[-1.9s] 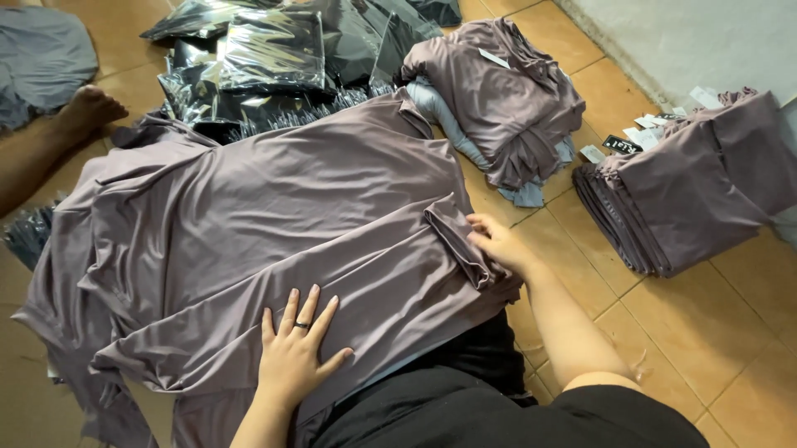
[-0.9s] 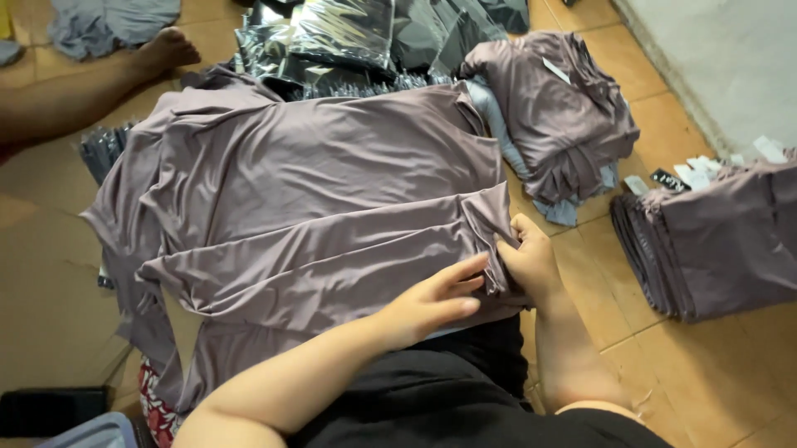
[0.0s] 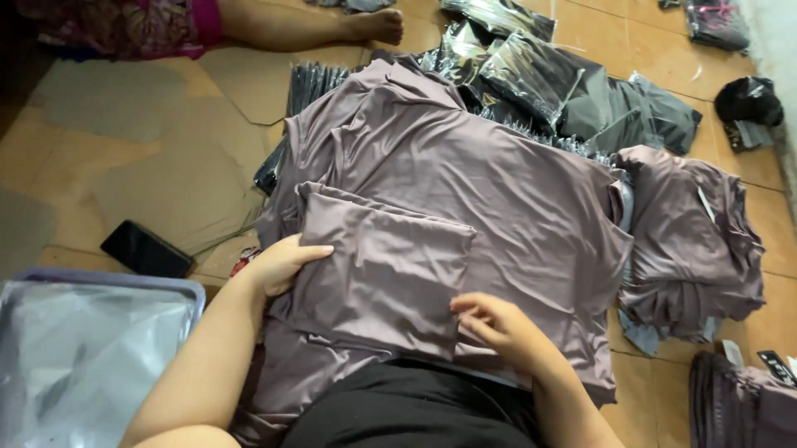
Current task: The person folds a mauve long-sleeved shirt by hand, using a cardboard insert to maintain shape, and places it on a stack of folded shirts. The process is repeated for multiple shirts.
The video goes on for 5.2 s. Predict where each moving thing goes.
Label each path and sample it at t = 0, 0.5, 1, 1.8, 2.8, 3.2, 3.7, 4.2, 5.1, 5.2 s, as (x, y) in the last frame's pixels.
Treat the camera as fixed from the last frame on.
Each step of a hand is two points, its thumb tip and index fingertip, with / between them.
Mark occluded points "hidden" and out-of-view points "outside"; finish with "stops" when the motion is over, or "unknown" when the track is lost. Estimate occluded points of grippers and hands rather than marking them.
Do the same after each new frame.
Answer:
mauve long-sleeved shirt: (377, 274) (376, 267) (463, 238) (462, 241) (461, 239) (464, 243) (536, 262) (707, 417) (662, 379) (662, 379)
left hand: (331, 248)/(341, 240) (304, 241)/(298, 221) (386, 207)/(379, 178) (388, 235)/(398, 205) (421, 205)/(416, 168) (401, 193)/(404, 162) (347, 164)/(360, 155) (330, 163)/(339, 145) (421, 234)/(432, 205) (418, 256)/(429, 220)
right hand: (463, 323)/(453, 306) (442, 273)/(442, 248) (522, 244)/(535, 222) (475, 292)/(488, 256) (540, 248)/(564, 234) (506, 263)/(506, 251) (579, 324)/(580, 312) outside (611, 302)/(637, 284) (583, 271)/(602, 248)

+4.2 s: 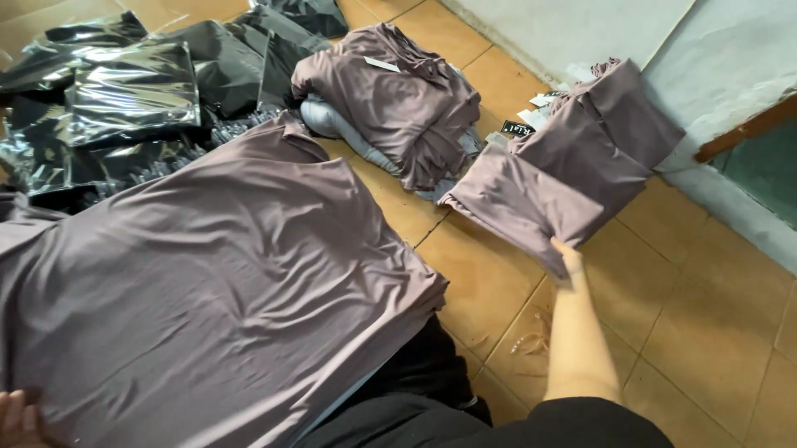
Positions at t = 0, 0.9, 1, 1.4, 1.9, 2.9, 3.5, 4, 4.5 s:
mauve long-sleeved shirt: (523, 205) (451, 248) stops
mauve long-sleeved shirt: (199, 305) (199, 305) (199, 305) (224, 328) (196, 343) (166, 335) (191, 344) (211, 326) (198, 340)
left hand: (5, 413)/outside (147, 392)/(115, 366) (177, 403)/(140, 370) outside outside outside outside outside outside
right hand: (549, 237)/(548, 236) (383, 225)/(383, 194) (334, 234)/(328, 201) (368, 194)/(381, 194) (327, 158)/(328, 144) (290, 135)/(293, 137) (303, 193)/(295, 167) (406, 250)/(430, 249) (299, 286)/(285, 255)

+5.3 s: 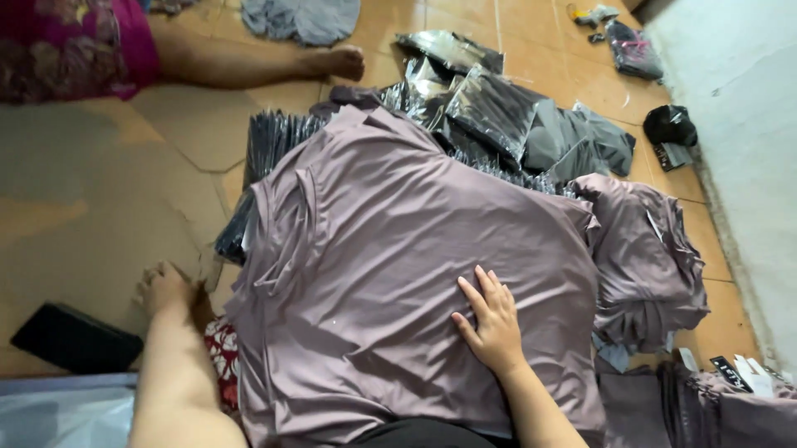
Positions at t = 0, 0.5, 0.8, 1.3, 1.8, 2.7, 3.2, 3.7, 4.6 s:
stack of cardboard inserts: (118, 255) (100, 273) (106, 268) (106, 261) (106, 263) (78, 233) (183, 154) (467, 295) (662, 274)
left hand: (196, 281)/(159, 261) (186, 293)/(183, 286) (165, 283)/(162, 284) (180, 290)/(156, 275) (191, 288)/(164, 261) (95, 277)/(98, 277) (182, 288)/(181, 269) (412, 364)/(439, 360) (389, 298)/(395, 272)
right hand: (453, 317)/(460, 282) (449, 319)/(457, 285) (452, 322)/(458, 287) (453, 320)/(459, 287) (454, 318)/(460, 285) (458, 323)/(465, 290) (464, 327)/(467, 296) (532, 325)/(507, 314) (642, 302)/(646, 306)

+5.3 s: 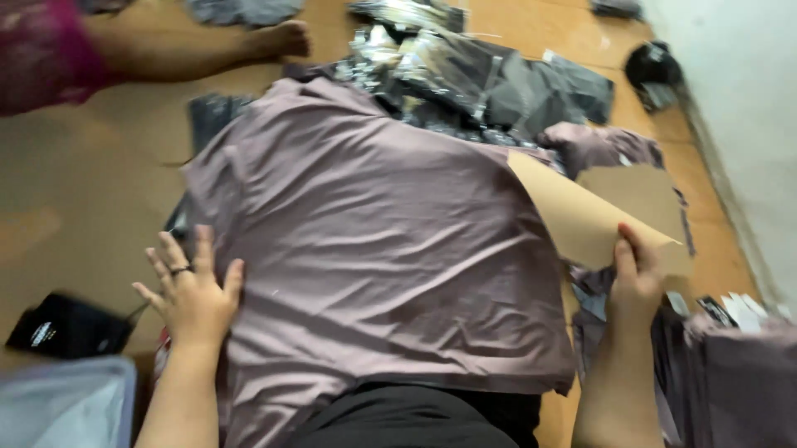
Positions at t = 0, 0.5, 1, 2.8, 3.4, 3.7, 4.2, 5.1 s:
mauve long-sleeved shirt: (380, 255) (387, 279) (397, 264) (402, 250) (411, 226) (407, 234) (405, 236) (404, 256)
single cardboard insert: (579, 218) (379, 218) (354, 235) (379, 259) stops
left hand: (243, 270)/(210, 232) (226, 340)/(217, 357) (253, 377)/(225, 401) (256, 419)/(331, 303) (305, 231)/(300, 193) (284, 210)/(259, 192) (273, 173)/(257, 165) (291, 317)/(316, 276)
right hand: (624, 246)/(622, 229) (410, 286)/(401, 265) (337, 294)/(327, 279) (611, 341)/(595, 319) (576, 244)/(573, 242) (570, 239)/(564, 238) (572, 246)/(576, 240) (581, 303)/(566, 277)

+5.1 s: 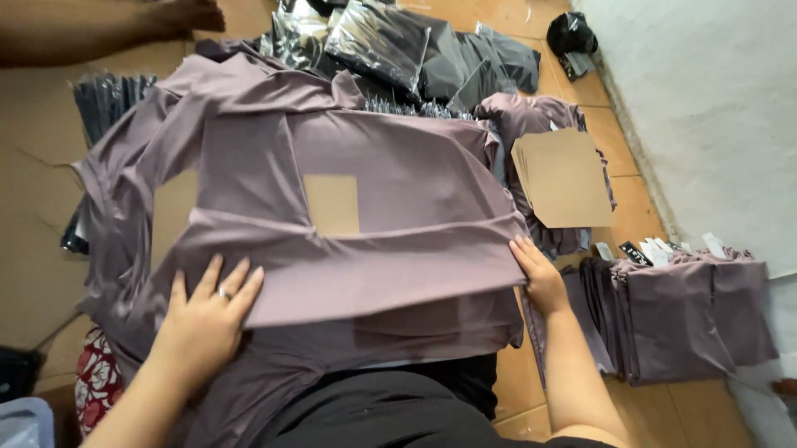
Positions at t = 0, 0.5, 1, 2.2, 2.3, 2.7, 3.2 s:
mauve long-sleeved shirt: (355, 243) (335, 274) (327, 274) (334, 275) (336, 275) (341, 273) (331, 275)
left hand: (237, 323)/(259, 276) (273, 309)/(266, 264) (266, 284)/(206, 231) (234, 269)/(223, 263) (233, 269)/(222, 263) (230, 270)/(222, 262) (215, 267)/(215, 262)
right hand: (526, 267)/(511, 245) (469, 274)/(450, 253) (276, 192)/(274, 193) (419, 136)/(415, 113) (410, 166)/(412, 147) (432, 151)/(425, 144) (469, 42)/(459, 45)

